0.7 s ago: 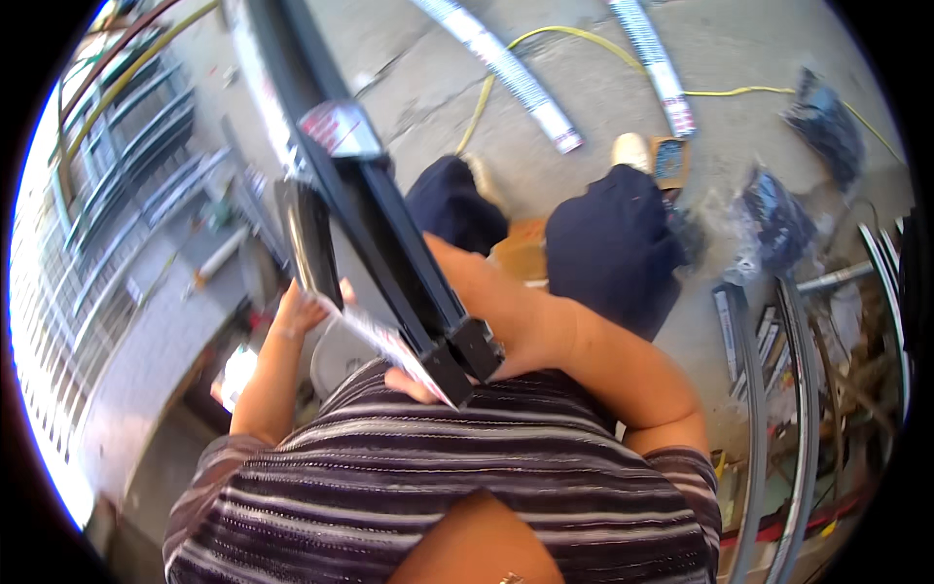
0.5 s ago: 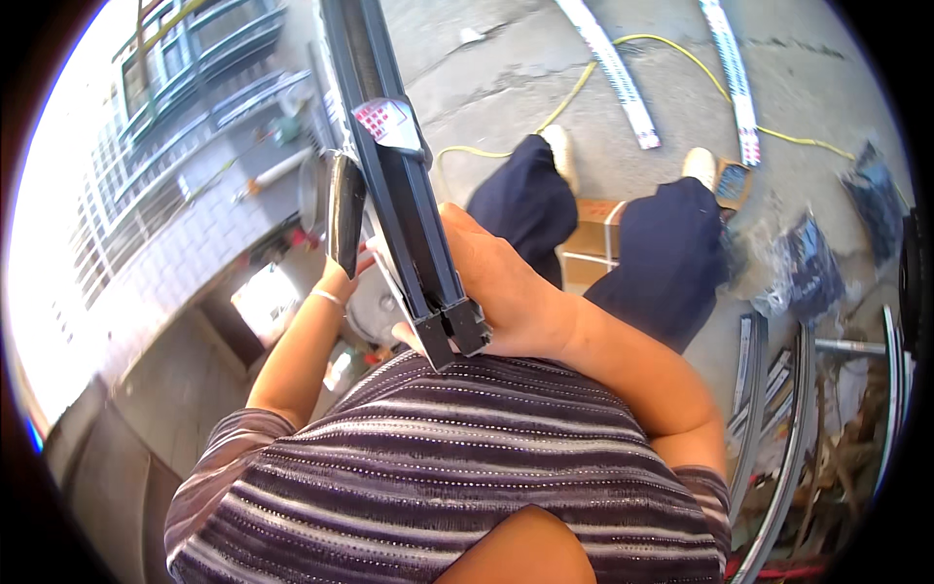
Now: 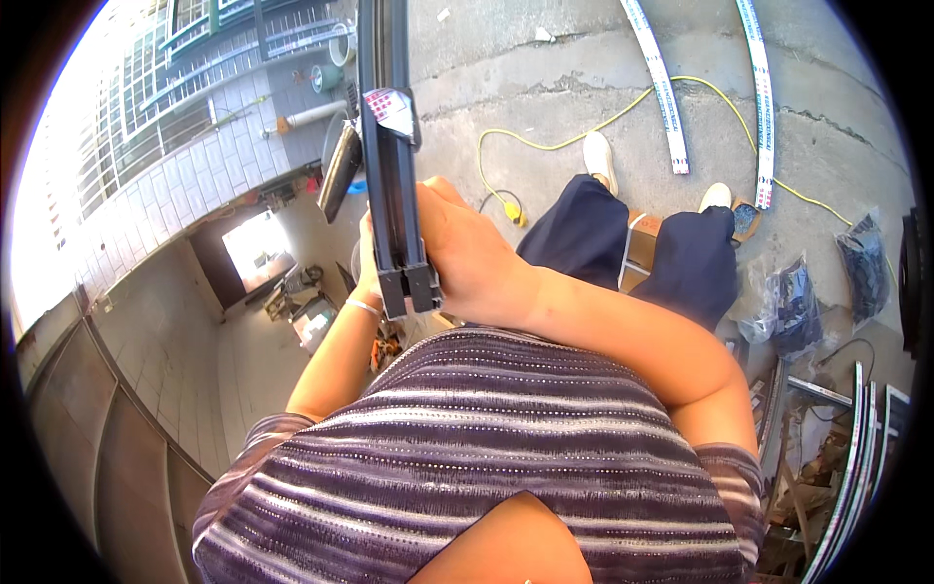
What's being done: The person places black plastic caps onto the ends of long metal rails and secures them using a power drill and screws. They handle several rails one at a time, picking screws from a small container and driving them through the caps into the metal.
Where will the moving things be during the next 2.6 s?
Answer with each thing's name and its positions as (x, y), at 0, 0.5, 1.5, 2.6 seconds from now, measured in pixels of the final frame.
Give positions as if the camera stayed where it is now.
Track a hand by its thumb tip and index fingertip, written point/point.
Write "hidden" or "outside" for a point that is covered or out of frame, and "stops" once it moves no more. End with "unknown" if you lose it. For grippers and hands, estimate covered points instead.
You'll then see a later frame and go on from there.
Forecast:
U-shaped dark metal rail frame with white printed tape: (391, 197) (368, 171) (407, 133) (311, 99)
left hand: (413, 221)/(400, 200) (370, 220)/(361, 203) (406, 133)/(422, 127) (358, 132)/(375, 126)
right hand: (399, 271)/(401, 213) (311, 280)/(289, 215) (545, 40)/(559, 15) (299, 89)/(313, 75)

